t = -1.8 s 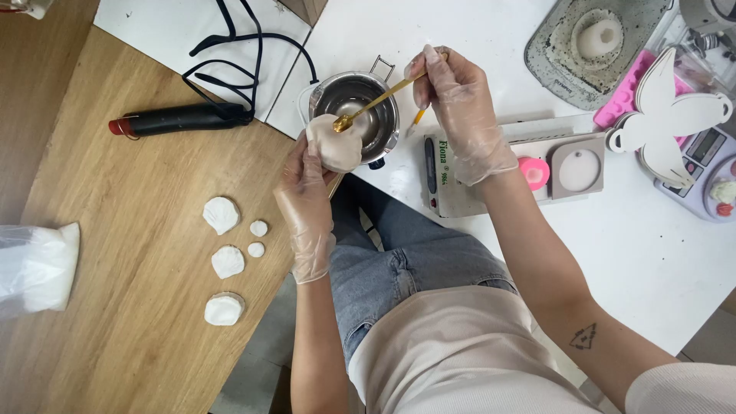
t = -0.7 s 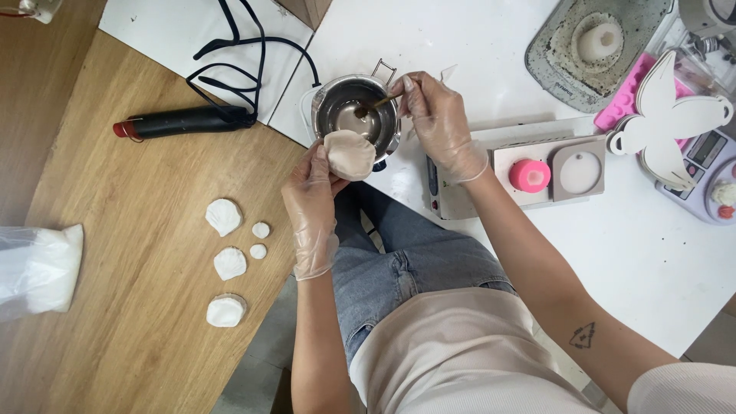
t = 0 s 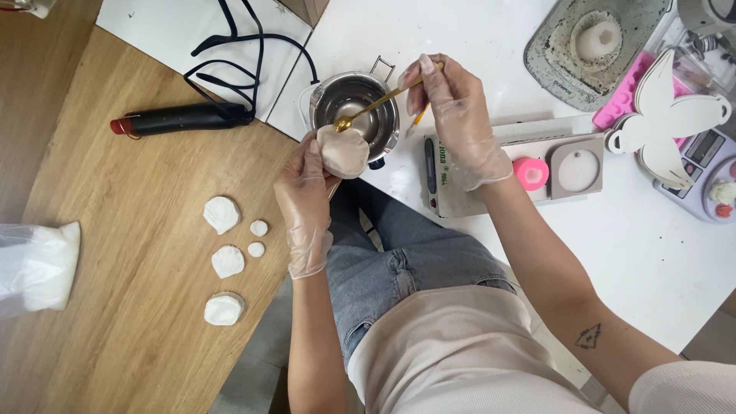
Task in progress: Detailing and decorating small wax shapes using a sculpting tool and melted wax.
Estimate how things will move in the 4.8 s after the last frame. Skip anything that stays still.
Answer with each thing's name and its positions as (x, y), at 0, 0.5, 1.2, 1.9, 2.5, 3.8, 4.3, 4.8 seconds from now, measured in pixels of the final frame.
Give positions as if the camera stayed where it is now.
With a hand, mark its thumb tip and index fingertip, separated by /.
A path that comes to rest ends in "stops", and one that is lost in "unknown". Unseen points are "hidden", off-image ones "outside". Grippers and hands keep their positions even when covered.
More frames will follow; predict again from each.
gold spoon: (379, 101) (364, 119) (371, 120) (364, 115) (368, 117) (383, 105) (365, 113) (382, 101)
large white petal mold: (343, 152) (343, 151) (321, 133) (317, 131) (316, 129) (330, 137) (334, 134) (327, 119)
left hand: (313, 145)/(322, 135) (313, 145)/(321, 134) (306, 144)/(302, 129) (299, 145)/(299, 131) (300, 143)/(294, 127) (309, 140)/(309, 128) (314, 136)/(314, 124) (325, 138)/(306, 106)
right hand: (425, 62)/(407, 86) (397, 101)/(392, 113) (398, 86)/(386, 104) (406, 81)/(389, 99) (401, 93)/(390, 98) (432, 61)/(414, 86) (400, 91)/(387, 100) (405, 83)/(397, 92)

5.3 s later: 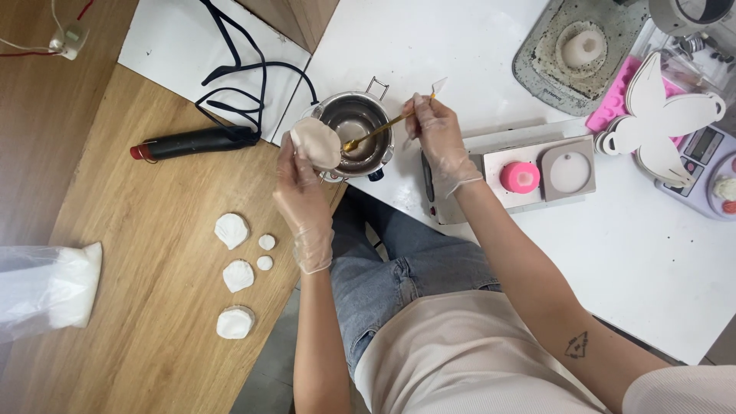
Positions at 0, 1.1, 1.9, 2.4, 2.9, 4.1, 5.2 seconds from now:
gold spoon: (382, 128) (374, 117) (388, 127) (377, 116) (382, 146) (371, 138) (374, 162)
large white petal mold: (316, 143) (342, 152) (354, 199) (348, 202) (356, 213) (324, 173) (290, 210)
left hand: (302, 154)/(288, 136) (327, 148)/(309, 124) (300, 155)/(287, 135) (295, 149)/(288, 134) (305, 149)/(293, 131) (315, 124)/(298, 102) (278, 167)/(277, 153)
right hand: (417, 94)/(404, 115) (399, 94)/(392, 99) (401, 106)/(392, 112) (421, 72)/(400, 91) (402, 112)/(391, 115) (389, 121)/(378, 122) (417, 108)/(410, 95)

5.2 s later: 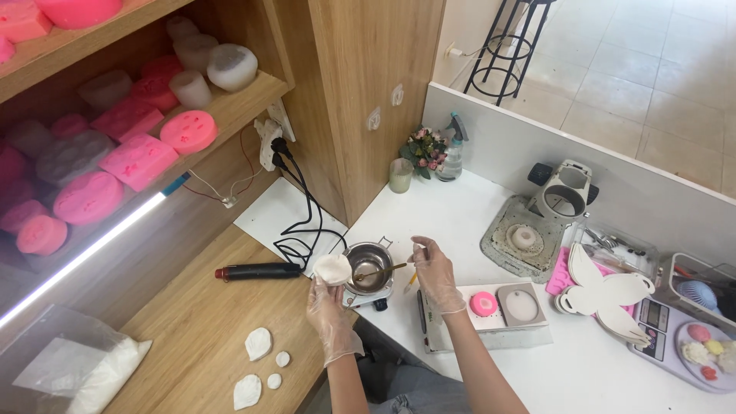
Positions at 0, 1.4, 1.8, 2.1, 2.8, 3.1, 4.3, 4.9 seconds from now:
gold spoon: (386, 269) (383, 252) stops
large white petal mold: (332, 270) (253, 313) (224, 338) (218, 343) stops
small round white petal mold: (283, 359) (283, 359) (283, 359) (283, 359) (283, 359) (283, 359) (283, 359) (278, 334)
left hand: (319, 281)/(320, 275) (240, 326)/(247, 315) (209, 344)/(218, 334) (196, 343)/(211, 347) outside outside (298, 330)/(266, 329) (291, 331)/(272, 333)
right hand: (417, 246)/(414, 241) (403, 230)/(393, 232) (416, 217)/(408, 218) (413, 215)/(406, 217) (406, 209)/(396, 212) (411, 209)/(401, 211) (442, 208)/(430, 209) (423, 248)/(417, 243)

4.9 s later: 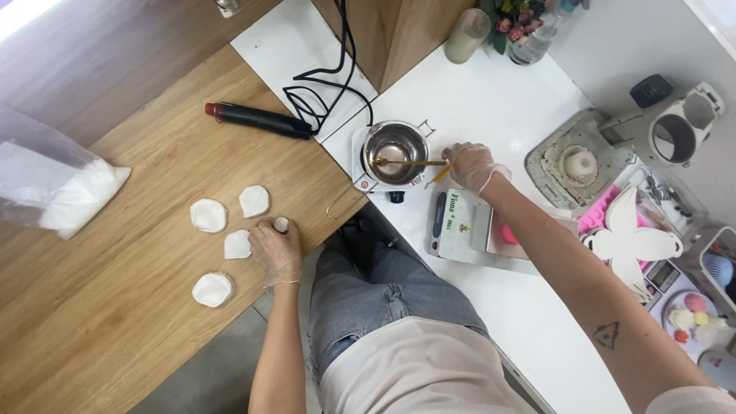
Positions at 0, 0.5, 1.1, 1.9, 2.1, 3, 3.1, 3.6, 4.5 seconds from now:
small round white petal mold: (281, 224) (277, 215) (371, 240) (410, 237) (455, 248) (475, 304) (468, 300) (469, 275) (492, 315)
yellow-handled sculpting tool: (442, 174) (440, 177) (535, 117) outside hidden hidden hidden hidden hidden
left hand: (292, 222)/(270, 220) (280, 220)/(272, 209) (363, 247)/(365, 191) (369, 241)/(397, 185) (406, 249)/(427, 187) (440, 304)/(453, 226) (428, 297)/(444, 226) (436, 288)/(435, 210) (455, 313)/(458, 235)
right hand: (456, 165)/(449, 157) (441, 163)/(441, 159) (523, 125)/(529, 117) outside/(732, 158) outside/(723, 243) (661, 290)/(653, 275) (651, 304)/(638, 287) (595, 292)/(612, 277) (589, 351)/(605, 319)

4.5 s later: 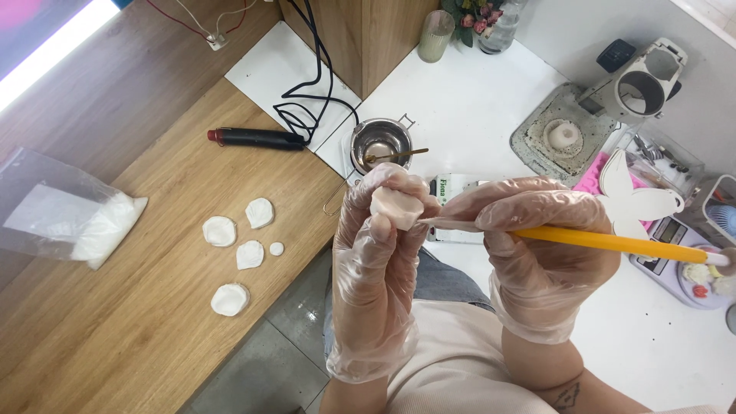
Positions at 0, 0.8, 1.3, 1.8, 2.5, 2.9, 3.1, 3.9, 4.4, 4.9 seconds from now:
small round white petal mold: (397, 207) (404, 211) (406, 213) (403, 217) (404, 221) (406, 221) (410, 221) (418, 231) (419, 236) (421, 242)
yellow-handled sculpting tool: (587, 239) (597, 251) (606, 274) (605, 274) (604, 273) (605, 274) (598, 271) (614, 276) (619, 288) (618, 310)
left hand: (381, 223)/(392, 172) (387, 229)/(400, 173) (393, 233)/(402, 172) (392, 240)/(399, 175) (392, 248)/(404, 183) (391, 246)/(406, 184) (405, 248)/(408, 184) (401, 265)/(416, 184) (405, 269)/(422, 197) (411, 278)/(406, 187)
right hand: (495, 236)/(511, 211) (514, 242)/(518, 213) (527, 272)/(484, 250) (527, 274)/(484, 255) (533, 274)/(510, 254) (523, 274)/(482, 256) (519, 269)/(495, 246) (545, 282)/(529, 261) (536, 299)/(500, 284) (529, 303)/(504, 284)

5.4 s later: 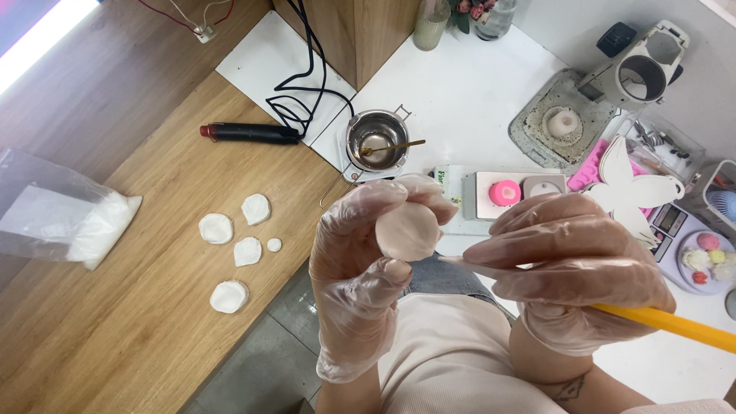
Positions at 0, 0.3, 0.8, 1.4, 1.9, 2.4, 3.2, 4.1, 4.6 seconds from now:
small round white petal mold: (407, 231) (416, 237) (409, 242) (416, 259) (427, 265) (424, 264) (421, 238) (421, 235) (426, 231)
yellow-handled sculpting tool: (627, 310) (623, 308) (613, 303) (628, 300) (639, 306) (636, 314) (612, 301) (605, 315) (598, 313)
left hand: (403, 275)/(395, 202) (409, 284)/(402, 194) (408, 280)/(398, 198) (438, 295)/(413, 218) (438, 316)/(417, 231) (438, 311)/(416, 230) (430, 272)/(406, 197) (425, 267)/(411, 206) (428, 267)/(418, 197)
right hand: (521, 303)/(513, 277) (521, 294)/(513, 267) (528, 294)/(520, 261) (546, 297)/(526, 284) (581, 300)/(544, 288) (572, 302)/(533, 290) (541, 290)/(511, 271) (529, 304)/(498, 285) (527, 310)/(492, 285)

